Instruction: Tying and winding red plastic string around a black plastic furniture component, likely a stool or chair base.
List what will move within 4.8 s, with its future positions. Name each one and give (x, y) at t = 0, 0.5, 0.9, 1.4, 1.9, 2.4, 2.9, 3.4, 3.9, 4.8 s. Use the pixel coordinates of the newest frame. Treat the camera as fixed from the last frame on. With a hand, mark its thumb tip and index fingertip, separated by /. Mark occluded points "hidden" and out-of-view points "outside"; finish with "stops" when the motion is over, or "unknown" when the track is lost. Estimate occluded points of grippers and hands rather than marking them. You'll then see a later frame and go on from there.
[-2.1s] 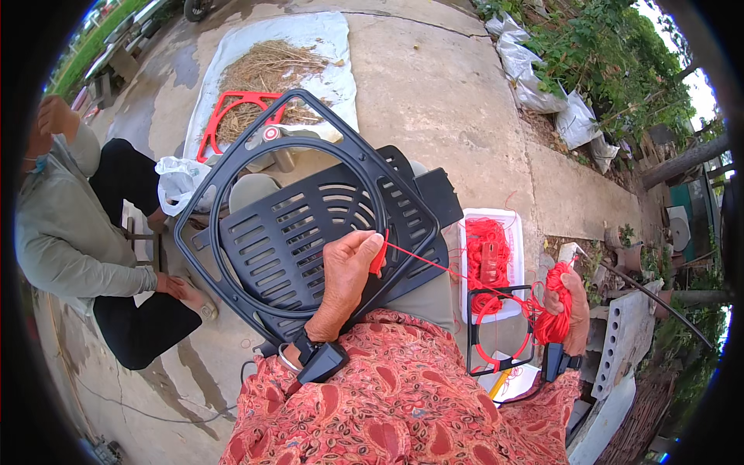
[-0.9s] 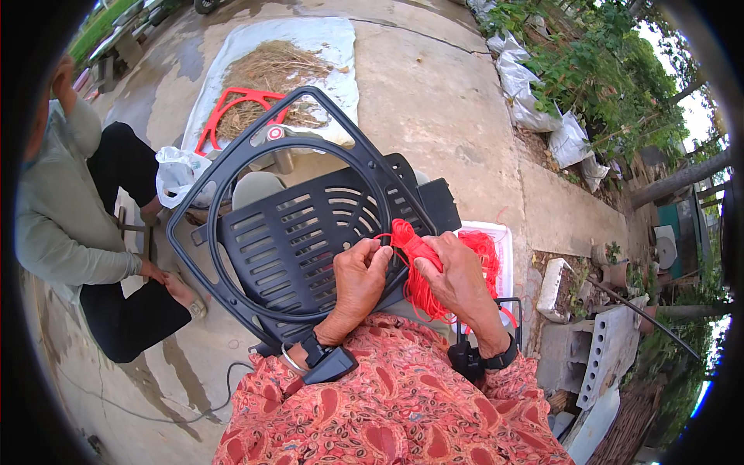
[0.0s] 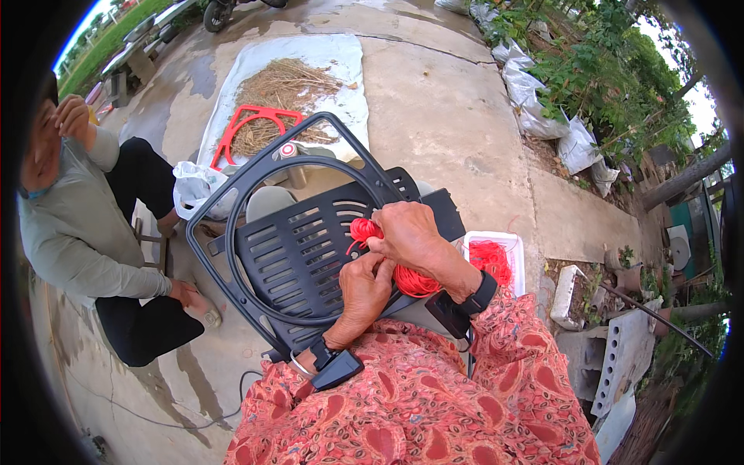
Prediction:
bundle of red plastic string: (401, 265) (433, 253) (511, 271) (542, 239) (581, 313) (563, 295) (447, 261) (420, 248) (423, 272) (401, 271)
black plastic frame with ring: (312, 238) (311, 238) (323, 237) (317, 241) (314, 236) (322, 238) (322, 241) (308, 225) (310, 223) (314, 231)
left hand: (394, 258)/(388, 263) (389, 257)/(385, 261) (400, 263)/(396, 263) (390, 259)/(390, 257) (386, 245)/(397, 244) (398, 248)/(402, 249) (403, 259)/(404, 269) (401, 258)/(389, 267) (399, 264)/(384, 274) (390, 266)/(380, 268)
right hand: (372, 242)/(386, 230) (494, 199)/(448, 201) (540, 234)/(516, 249) (580, 139)/(533, 134) (613, 271)/(594, 269) (589, 255)/(573, 262) (436, 246)/(441, 237) (419, 256)/(426, 234) (428, 277)/(435, 258) (365, 234)/(379, 224)

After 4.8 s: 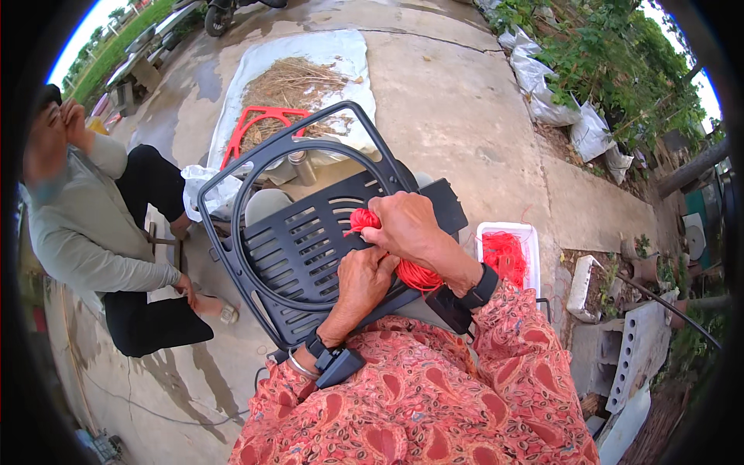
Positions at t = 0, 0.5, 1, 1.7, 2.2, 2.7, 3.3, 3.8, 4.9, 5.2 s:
bundle of red plastic string: (405, 262) (492, 235) (548, 315) (435, 247) (423, 258) (389, 248) (401, 261) (456, 222) (548, 306) (546, 305)
black plastic frame with ring: (316, 224) (316, 228) (319, 224) (320, 228) (310, 234) (305, 228) (311, 238) (321, 236) (338, 228) (341, 232)
left hand: (395, 257)/(385, 260) (389, 245)/(390, 258) (396, 248)/(398, 245) (399, 250)/(400, 253) (396, 250)/(392, 254) (394, 258)/(387, 256) (397, 261)/(390, 262) (405, 259)/(403, 263) (413, 262)/(420, 266) (416, 275)/(421, 274)
right hand: (366, 225)/(381, 214) (551, 169)/(507, 189) (566, 279)/(549, 282) (422, 234)/(439, 231) (423, 265)/(432, 236) (402, 239)/(395, 217) (363, 226)/(376, 213) (512, 164)/(460, 152) (569, 264)/(552, 275) (566, 260)/(550, 270)

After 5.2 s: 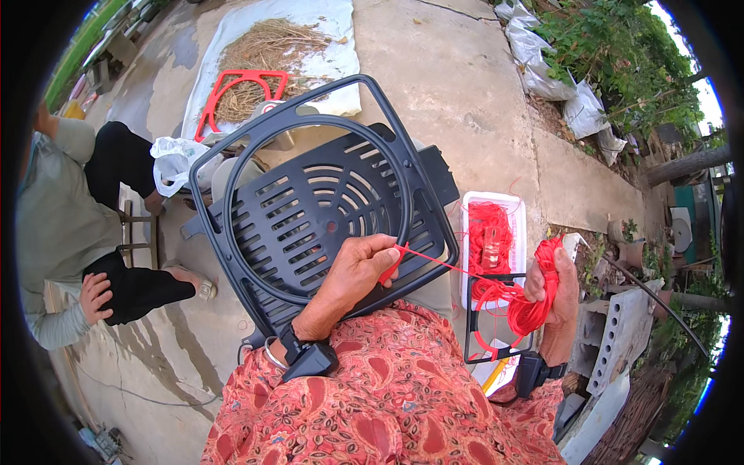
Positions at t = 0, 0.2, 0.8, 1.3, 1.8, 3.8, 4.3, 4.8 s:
bundle of red plastic string: (537, 293) (543, 291) (510, 311) (432, 257) (405, 260) (490, 300) (425, 243) (400, 238)
black plastic frame with ring: (317, 209) (324, 212) (305, 203) (294, 185) (282, 188) (289, 205) (297, 199) (299, 204)
left hand: (399, 257)/(405, 255) (398, 274)/(403, 259) (372, 256)/(365, 238) (373, 247)/(365, 230) (369, 244)/(361, 228) (373, 243)/(371, 235) (383, 248)/(383, 236) (387, 250)/(387, 237)
right hand: (560, 248)/(543, 256) (567, 246)/(550, 257) (537, 275)/(510, 275) (447, 202)/(425, 213) (407, 255)/(417, 224) (516, 254)/(493, 245) (404, 248)/(411, 226) (392, 243)/(399, 225)

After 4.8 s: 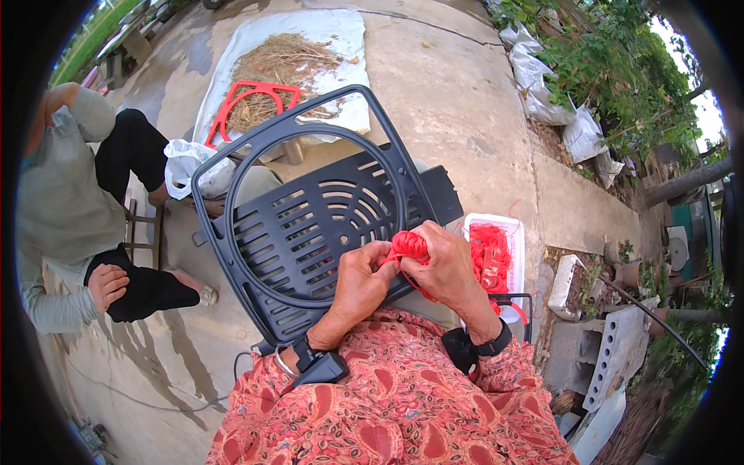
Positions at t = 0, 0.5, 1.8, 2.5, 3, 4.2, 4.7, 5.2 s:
bundle of red plastic string: (410, 252) (422, 247) (421, 256) (422, 266) (487, 324) (458, 312) (412, 250) (386, 245)
black plastic frame with ring: (315, 215) (315, 216) (318, 220) (318, 220) (314, 218) (318, 216) (300, 198) (300, 208)
left hand: (398, 263)/(398, 252) (400, 259)/(397, 250) (401, 266)/(399, 258) (399, 257)/(403, 258) (396, 258)/(397, 261) (394, 253)/(399, 264) (398, 253)/(386, 261) (385, 248)/(376, 253)
right hand: (403, 257)/(411, 240) (412, 249)/(417, 231) (406, 263)/(412, 250) (406, 262)/(409, 252) (473, 329)/(475, 319) (458, 313)/(458, 282) (411, 251)/(422, 224) (401, 236)/(395, 206)

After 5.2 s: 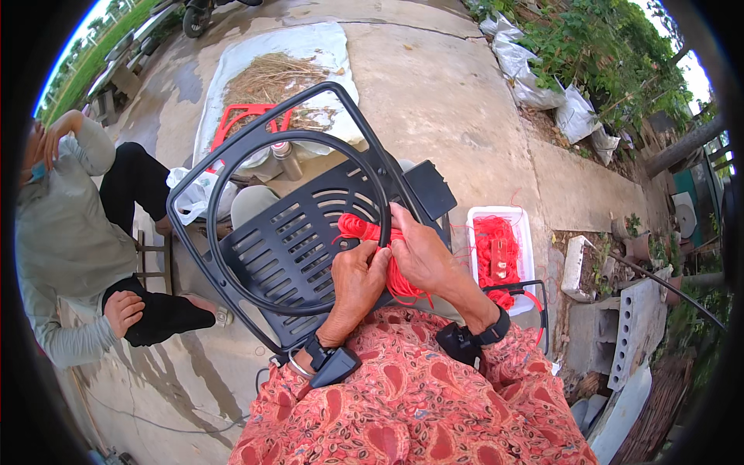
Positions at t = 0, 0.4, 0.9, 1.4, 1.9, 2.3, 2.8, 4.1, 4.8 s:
bundle of red plastic string: (386, 246) (397, 270) (352, 206) (487, 283) (417, 235) (406, 257) (368, 233) (466, 252) (477, 273)
black plastic frame with ring: (299, 221) (303, 230) (302, 234) (313, 231) (314, 233) (298, 240) (289, 238) (306, 237) (309, 233)
left hand: (386, 249)/(378, 256) (387, 251)/(384, 255) (391, 250)/(388, 262) (393, 247)/(399, 248) (393, 245)/(399, 252) (380, 242)/(386, 251) (382, 247)/(381, 247) (384, 250)/(390, 244) (390, 244)/(397, 254)
right hand: (399, 236)/(390, 207) (358, 235)/(368, 223) (358, 198)/(351, 178) (500, 241)/(484, 241) (405, 236)/(423, 224) (409, 258)/(419, 226) (387, 227)/(382, 206) (481, 230)/(462, 219) (495, 239)/(485, 233)

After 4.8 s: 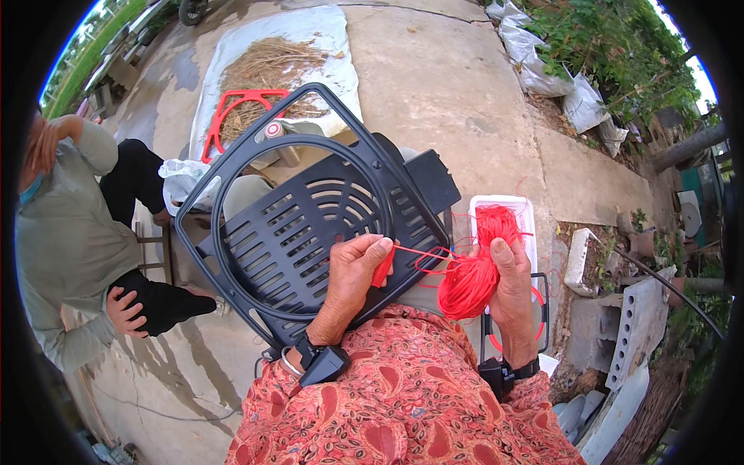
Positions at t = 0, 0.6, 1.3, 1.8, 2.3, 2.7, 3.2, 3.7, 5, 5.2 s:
bundle of red plastic string: (477, 273) (479, 272) (497, 288) (445, 290) (389, 248) (374, 242) (402, 267) (383, 246) (543, 308) (544, 292)
black plastic frame with ring: (302, 227) (306, 226) (306, 229) (297, 225) (285, 225) (301, 228) (304, 231) (310, 232) (307, 224) (307, 226)
left hand: (386, 239)/(394, 249) (399, 250)/(401, 259) (398, 248)/(394, 267) (396, 254)/(385, 267) (390, 251)/(380, 258) (390, 252)/(383, 261) (395, 257)/(390, 260) (397, 261)/(389, 264) (387, 243)/(398, 241) (387, 241)/(394, 248)
right hand: (498, 238)/(487, 230) (514, 237)/(494, 237) (529, 250)/(505, 255) (445, 288)/(453, 266) (402, 239)/(395, 213) (401, 236)/(389, 206) (363, 230)/(377, 219) (364, 239)/(376, 216) (536, 309)/(525, 291) (534, 283)/(532, 274)

